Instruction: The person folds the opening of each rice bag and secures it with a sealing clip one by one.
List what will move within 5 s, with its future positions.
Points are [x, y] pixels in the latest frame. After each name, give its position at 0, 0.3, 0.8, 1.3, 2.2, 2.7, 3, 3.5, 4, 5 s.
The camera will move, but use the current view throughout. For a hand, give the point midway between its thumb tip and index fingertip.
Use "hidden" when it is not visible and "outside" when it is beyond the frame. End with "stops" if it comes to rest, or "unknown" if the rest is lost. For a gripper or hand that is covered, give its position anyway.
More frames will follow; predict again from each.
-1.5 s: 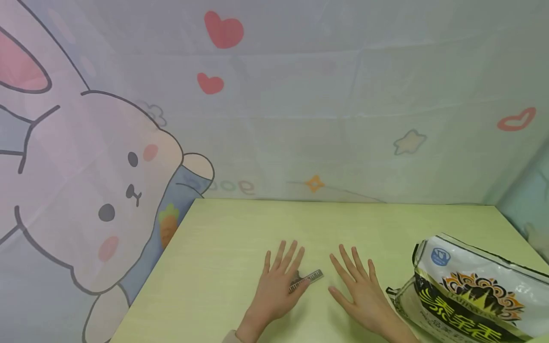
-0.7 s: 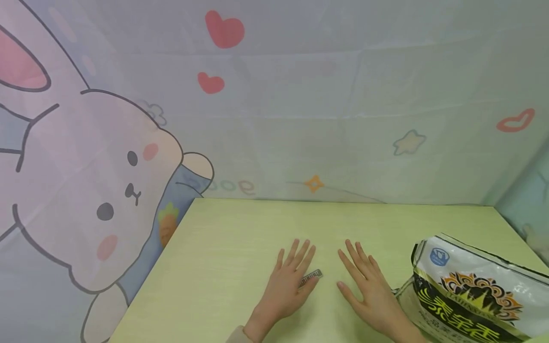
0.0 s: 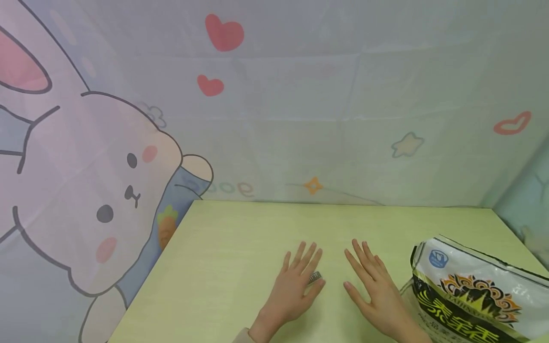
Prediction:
right hand: [338, 260] [338, 260] [340, 261] [347, 259] [386, 252] [414, 247] [422, 244] [428, 241] stops

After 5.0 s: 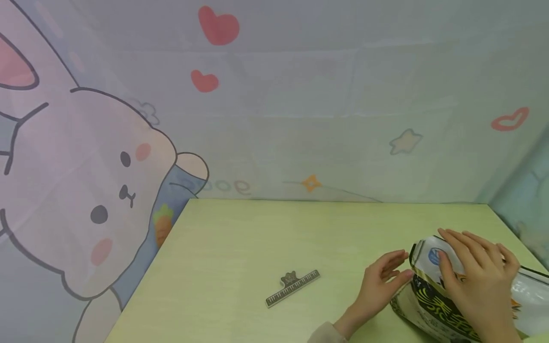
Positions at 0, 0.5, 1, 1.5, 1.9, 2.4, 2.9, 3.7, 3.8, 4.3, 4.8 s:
rice bag: [450, 299] [451, 301] [451, 301] [450, 300] [451, 301] [455, 302] [457, 305] stops
left hand: [398, 255] [405, 254] [410, 253] [409, 254] [408, 255] [407, 256] [405, 255] [403, 254] [403, 253] [407, 254] [408, 254]
right hand: [429, 236] [433, 238] [436, 239] [437, 238] [441, 240] [447, 243] [449, 243] [447, 248] [448, 249] [446, 252] [436, 252]

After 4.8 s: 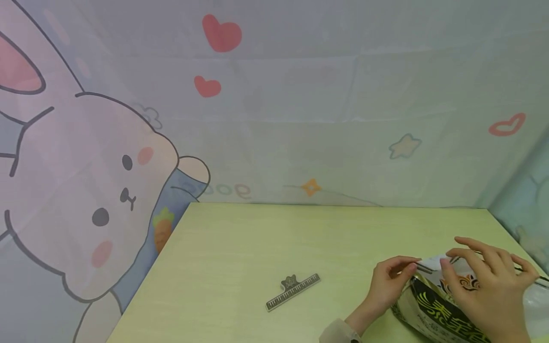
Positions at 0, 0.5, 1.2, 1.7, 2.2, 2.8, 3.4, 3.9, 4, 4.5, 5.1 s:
left hand: [408, 257] [409, 258] [407, 259] [406, 259] [406, 259] [405, 259] [405, 259] [403, 258] [401, 258] [394, 266] [377, 273]
right hand: [435, 255] [436, 251] [441, 251] [449, 250] [454, 249] [460, 250] [452, 248] stops

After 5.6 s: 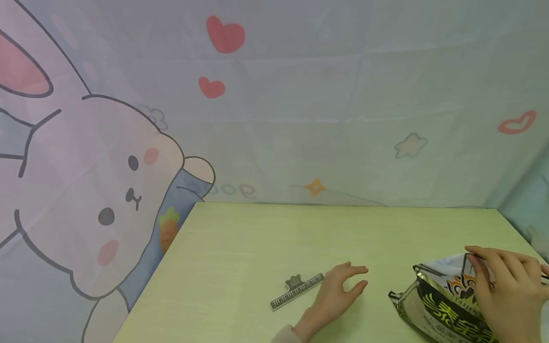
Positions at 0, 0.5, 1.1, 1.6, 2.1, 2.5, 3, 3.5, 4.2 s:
left hand: [360, 269] [348, 270] [331, 272] [316, 268] [299, 264] [294, 273] [296, 280] stops

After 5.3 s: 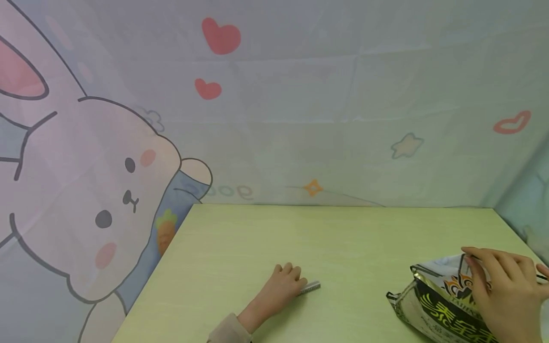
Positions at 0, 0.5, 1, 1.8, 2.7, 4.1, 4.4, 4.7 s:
metal sealing clip: [302, 291] [303, 290] [300, 288] [298, 286] [302, 266] [322, 260] [332, 260] [339, 259]
left hand: [297, 281] [299, 279] [292, 278] [292, 279] [299, 264] [319, 258] [328, 259] [333, 259]

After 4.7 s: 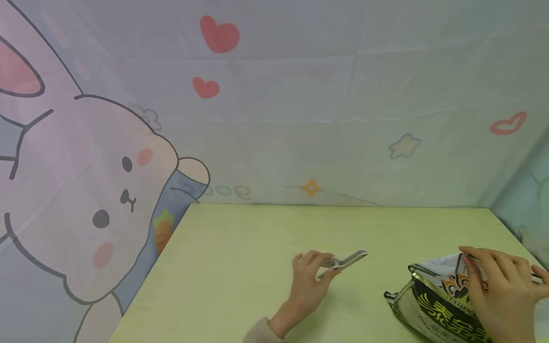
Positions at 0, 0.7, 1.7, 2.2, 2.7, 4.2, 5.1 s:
metal sealing clip: [341, 263] [362, 265] [378, 270] [384, 269] [388, 269] [395, 269] [411, 266]
left hand: [332, 259] [350, 261] [363, 267] [366, 264] [369, 262] [374, 260] [386, 256]

